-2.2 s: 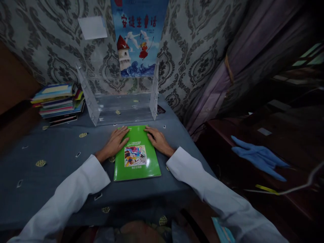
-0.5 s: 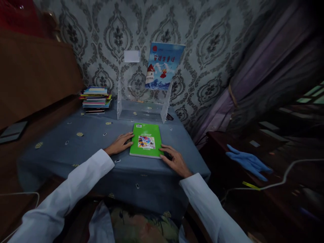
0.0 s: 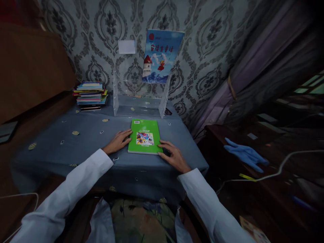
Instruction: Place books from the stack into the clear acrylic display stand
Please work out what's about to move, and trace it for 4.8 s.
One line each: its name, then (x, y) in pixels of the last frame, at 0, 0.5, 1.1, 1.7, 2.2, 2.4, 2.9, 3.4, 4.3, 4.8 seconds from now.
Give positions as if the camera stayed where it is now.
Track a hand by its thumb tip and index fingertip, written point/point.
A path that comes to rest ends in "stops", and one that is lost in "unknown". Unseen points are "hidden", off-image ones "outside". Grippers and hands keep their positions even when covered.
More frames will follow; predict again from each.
left hand: (131, 139)/(133, 132) (132, 137)/(134, 131) (135, 126)/(136, 124) (141, 125)/(146, 121) (151, 125)/(155, 122) (151, 125)/(156, 123) (156, 140)/(163, 138) (156, 155)/(165, 148) (156, 154)/(161, 152) (149, 156)/(157, 151)
right hand: (158, 153)/(156, 146) (159, 152)/(157, 147) (162, 144)/(158, 141) (157, 125)/(153, 121) (159, 125)/(154, 119) (159, 124)/(154, 119) (158, 124)/(154, 119) (158, 124)/(154, 120) (161, 137)/(155, 132) (164, 153)/(159, 143)

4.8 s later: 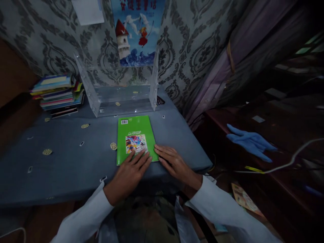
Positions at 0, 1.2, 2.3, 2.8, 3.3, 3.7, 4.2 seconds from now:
left hand: (142, 168)/(151, 159) (116, 126)/(122, 122) (141, 120)/(149, 119) (139, 122)/(148, 117) (141, 122)/(149, 117) stops
right hand: (160, 160)/(152, 150) (150, 120)/(144, 116) (151, 116)/(145, 113) stops

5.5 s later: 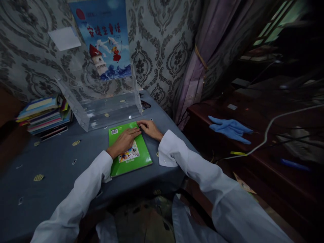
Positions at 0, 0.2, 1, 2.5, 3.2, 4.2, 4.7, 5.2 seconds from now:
left hand: (132, 138)/(142, 133) (134, 139)/(143, 135) (137, 159)/(150, 155) (110, 138)/(114, 131) (110, 138)/(114, 131) (110, 133)/(113, 128) (111, 133)/(114, 128) (125, 130)/(128, 125)
right hand: (140, 125)/(135, 123) (141, 127)/(135, 125) (150, 149)/(142, 146) (118, 138)/(113, 130) (136, 128)/(133, 127) (136, 125)/(132, 124) stops

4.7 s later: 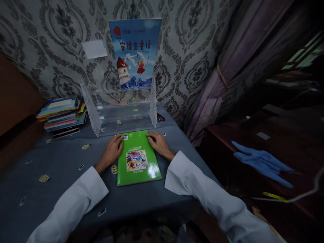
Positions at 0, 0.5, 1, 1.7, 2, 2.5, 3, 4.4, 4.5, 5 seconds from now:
left hand: (121, 143)/(124, 137) (135, 141)/(139, 136) (144, 139)/(149, 133) (146, 151)/(151, 147) (150, 173)/(156, 168) (152, 194)/(157, 177) (139, 200)/(144, 181) (127, 181)/(127, 161) (128, 173)/(127, 155) (128, 151)/(125, 140)
right hand: (149, 138)/(144, 136) (150, 137)/(144, 135) (152, 137)/(146, 133) (151, 137)/(146, 133) (151, 138)/(146, 135) (155, 167)/(149, 158) (155, 172)/(148, 161) (157, 182)/(150, 168) stops

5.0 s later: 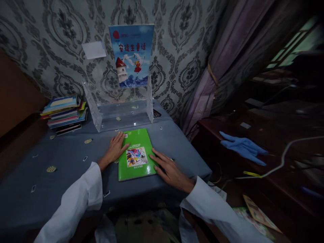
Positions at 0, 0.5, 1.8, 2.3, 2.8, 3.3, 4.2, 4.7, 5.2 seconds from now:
green paperback book (西游记): (136, 155) (136, 155) (135, 157) (133, 140) (135, 154) (134, 147) stops
left hand: (128, 144)/(125, 135) (128, 144)/(126, 135) (110, 149)/(119, 145) (115, 144)/(114, 136) (119, 152)/(120, 147) (120, 143)/(122, 140) (121, 136)/(122, 132) (132, 135)/(134, 131) (141, 132)/(144, 127)
right hand: (155, 167)/(148, 156) (140, 142)/(137, 134) (155, 154)/(151, 145) (146, 133)/(150, 139) (145, 143)/(145, 139) (143, 137)/(143, 135) (143, 135)/(141, 130) stops

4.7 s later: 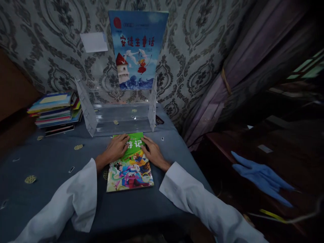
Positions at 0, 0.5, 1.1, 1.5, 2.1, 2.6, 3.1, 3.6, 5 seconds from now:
left hand: (128, 144)/(131, 139) (139, 141)/(143, 135) (140, 148)/(144, 143) (142, 189)/(151, 183) (138, 190)/(147, 185) (105, 200)/(119, 193) (104, 201)/(116, 195) (104, 202)/(116, 192) (114, 145)/(118, 139)
right hand: (141, 146)/(139, 139) (143, 146)/(139, 137) (147, 144)/(143, 132) (143, 146)/(140, 137) (149, 180)/(143, 166) (149, 180)/(142, 165) (115, 210)/(108, 190) (139, 207)/(132, 187) (138, 180)/(131, 168)

